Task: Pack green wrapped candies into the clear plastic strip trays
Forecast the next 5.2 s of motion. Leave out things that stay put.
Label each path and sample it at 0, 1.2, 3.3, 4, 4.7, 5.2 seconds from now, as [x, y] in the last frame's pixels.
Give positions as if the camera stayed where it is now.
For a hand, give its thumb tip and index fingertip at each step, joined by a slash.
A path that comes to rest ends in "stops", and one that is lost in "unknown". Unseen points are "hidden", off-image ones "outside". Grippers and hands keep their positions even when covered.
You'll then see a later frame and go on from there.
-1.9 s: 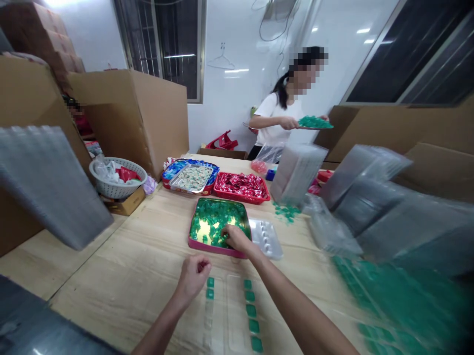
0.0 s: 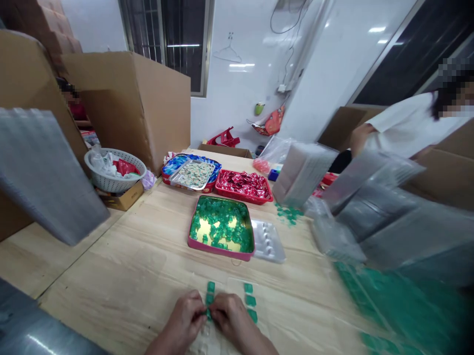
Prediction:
green wrapped candy: hidden hidden hidden [233, 347] outside [205, 331]
left hand: [203, 316]/[203, 324] [194, 315]/[202, 312] unknown
right hand: [218, 311]/[211, 319] [222, 244]/[214, 245] [320, 214]/[316, 215] [234, 340]/[237, 343] [221, 346]/[226, 347] [209, 311]/[212, 310]

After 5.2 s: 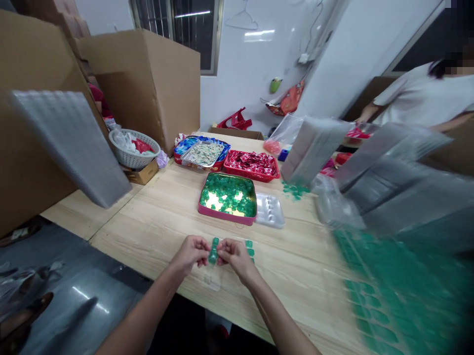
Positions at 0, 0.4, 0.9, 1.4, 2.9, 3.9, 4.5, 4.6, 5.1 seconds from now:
green wrapped candy: [213, 258] [209, 266] stops
green wrapped candy: hidden hidden hidden hidden [222, 249] [228, 248] [210, 242] [206, 243] [216, 261]
left hand: [213, 254]/[210, 251] [208, 265]/[208, 263] [208, 266]/[212, 268] [209, 265]/[212, 269] [222, 252]/[221, 253] [232, 247]/[224, 247] [210, 243]/[206, 239] [210, 245]/[206, 237] [219, 267]/[214, 250]
right hand: [216, 251]/[218, 251] [219, 262]/[212, 265] [223, 260]/[220, 261] [233, 207]/[227, 208] [232, 241]/[230, 249] [238, 244]/[234, 253] [301, 184]/[299, 184] [301, 188]/[300, 187] [227, 248]/[223, 247]

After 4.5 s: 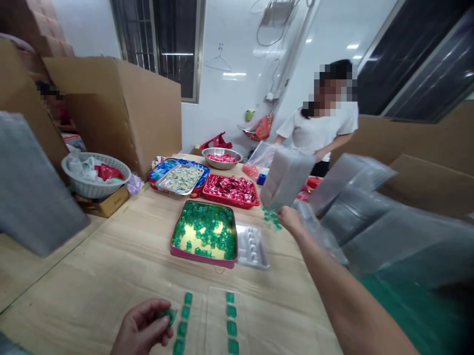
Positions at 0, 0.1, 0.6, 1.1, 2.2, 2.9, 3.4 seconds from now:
green wrapped candy: [170, 316] [163, 319] outside outside outside outside outside
left hand: [168, 321]/[166, 308] [167, 325]/[166, 306] outside/[173, 333] outside outside outside outside
right hand: [276, 216]/[274, 216] [277, 221]/[275, 219] [189, 332]/[184, 330] outside outside outside outside

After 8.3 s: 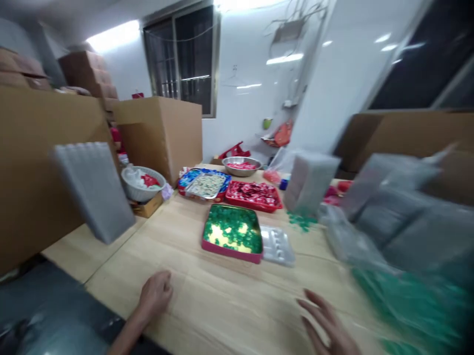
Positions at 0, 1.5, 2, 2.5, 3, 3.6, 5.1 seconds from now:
heap of green wrapped candies: [234, 224] [231, 208] [240, 220] [239, 223] [241, 216] stops
left hand: [170, 285]/[174, 281] [227, 219]/[225, 206] [225, 229]/[231, 221] [224, 230]/[229, 224] [236, 232]/[236, 225] [240, 226]/[236, 222] [237, 224]/[235, 222]
right hand: [307, 321]/[298, 305] [232, 220]/[232, 209] [257, 222]/[247, 215] [256, 230]/[245, 225] [243, 227]/[243, 226] [238, 225]/[240, 228] [240, 221]/[240, 224]

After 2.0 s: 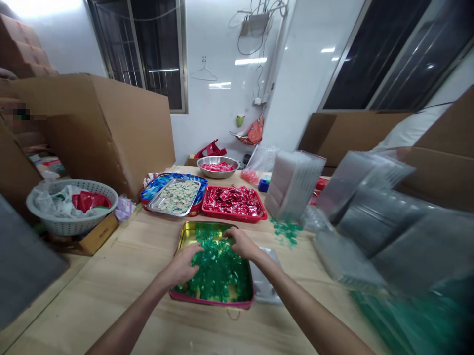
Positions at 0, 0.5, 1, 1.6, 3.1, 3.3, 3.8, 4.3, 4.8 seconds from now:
left hand: [195, 268]/[205, 252] [196, 268]/[201, 255] [210, 275]/[211, 261] [216, 267]/[210, 260] [211, 266]/[208, 261] [206, 269]/[205, 265] [218, 268]/[216, 250] [215, 268]/[212, 264] [216, 268]/[210, 266]
right hand: [237, 246]/[224, 237] [237, 258]/[222, 251] [220, 266]/[219, 263] [213, 267]/[216, 267] [215, 255]/[216, 258] [219, 249]/[221, 252] [223, 246]/[225, 246] [213, 265]/[213, 264] [214, 267]/[216, 274]

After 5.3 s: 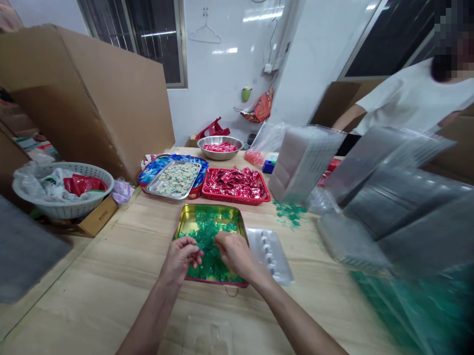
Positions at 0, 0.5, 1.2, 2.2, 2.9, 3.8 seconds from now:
heap of green wrapped candies: [210, 252] [210, 252] [210, 252] [211, 242] [213, 238] [211, 238]
left hand: [199, 247]/[195, 246] [216, 259]/[215, 247] [211, 266]/[207, 262] [201, 255]/[206, 248] [199, 255]/[202, 258] [200, 254]/[203, 250]
right hand: [222, 245]/[219, 252] [216, 234]/[216, 238] [218, 257]/[213, 264] [277, 211]/[272, 212] [237, 245]/[232, 248] [237, 253]/[237, 257]

